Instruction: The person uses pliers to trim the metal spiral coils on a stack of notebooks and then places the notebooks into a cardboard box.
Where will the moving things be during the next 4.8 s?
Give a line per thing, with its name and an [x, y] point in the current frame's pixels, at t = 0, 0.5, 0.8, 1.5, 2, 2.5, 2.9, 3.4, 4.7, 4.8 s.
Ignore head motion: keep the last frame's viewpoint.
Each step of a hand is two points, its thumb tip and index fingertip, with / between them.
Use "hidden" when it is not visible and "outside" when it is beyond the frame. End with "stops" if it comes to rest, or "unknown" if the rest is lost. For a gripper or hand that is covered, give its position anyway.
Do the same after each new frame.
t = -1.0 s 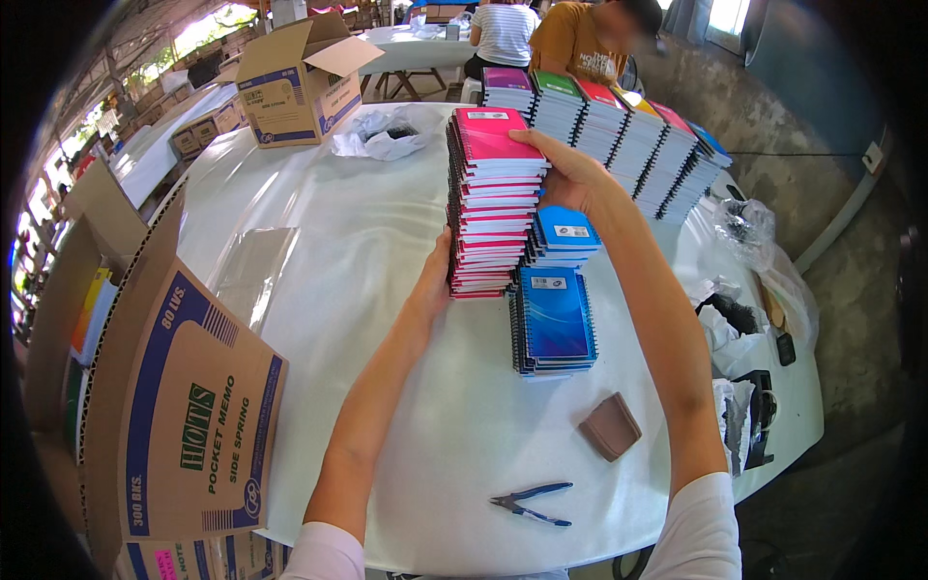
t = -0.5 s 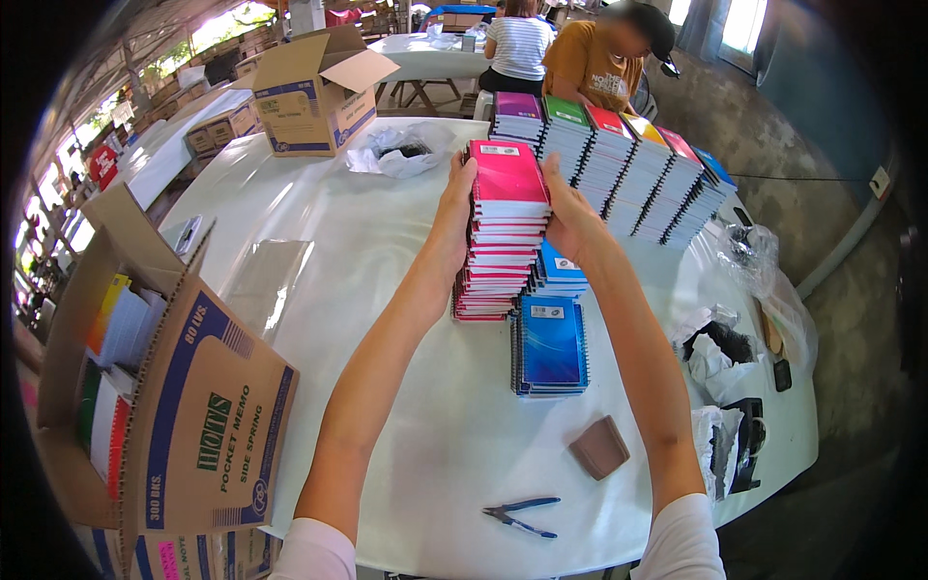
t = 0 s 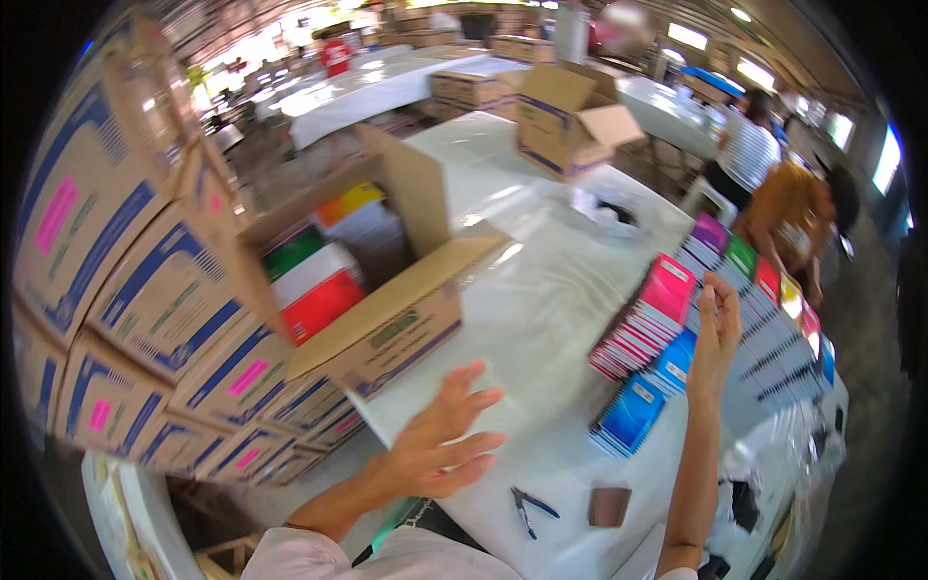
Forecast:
open pocket memo cardboard box: [370, 275] [354, 293] [369, 283] [369, 290] [362, 295] [360, 298] stops
left hand: [481, 449]/[500, 419] [359, 416]/[375, 386] [373, 435]/[402, 418] [376, 438]/[402, 425] [376, 437]/[401, 426] [369, 452]/[394, 437] stops
right hand: [704, 286]/[699, 277] [377, 251]/[370, 245] [388, 215]/[389, 217] [341, 265]/[379, 297] [306, 280]/[347, 298] [291, 273]/[329, 308] [296, 268]/[330, 307] [308, 278]/[340, 316] [291, 282]/[340, 313] [290, 283]/[342, 309]

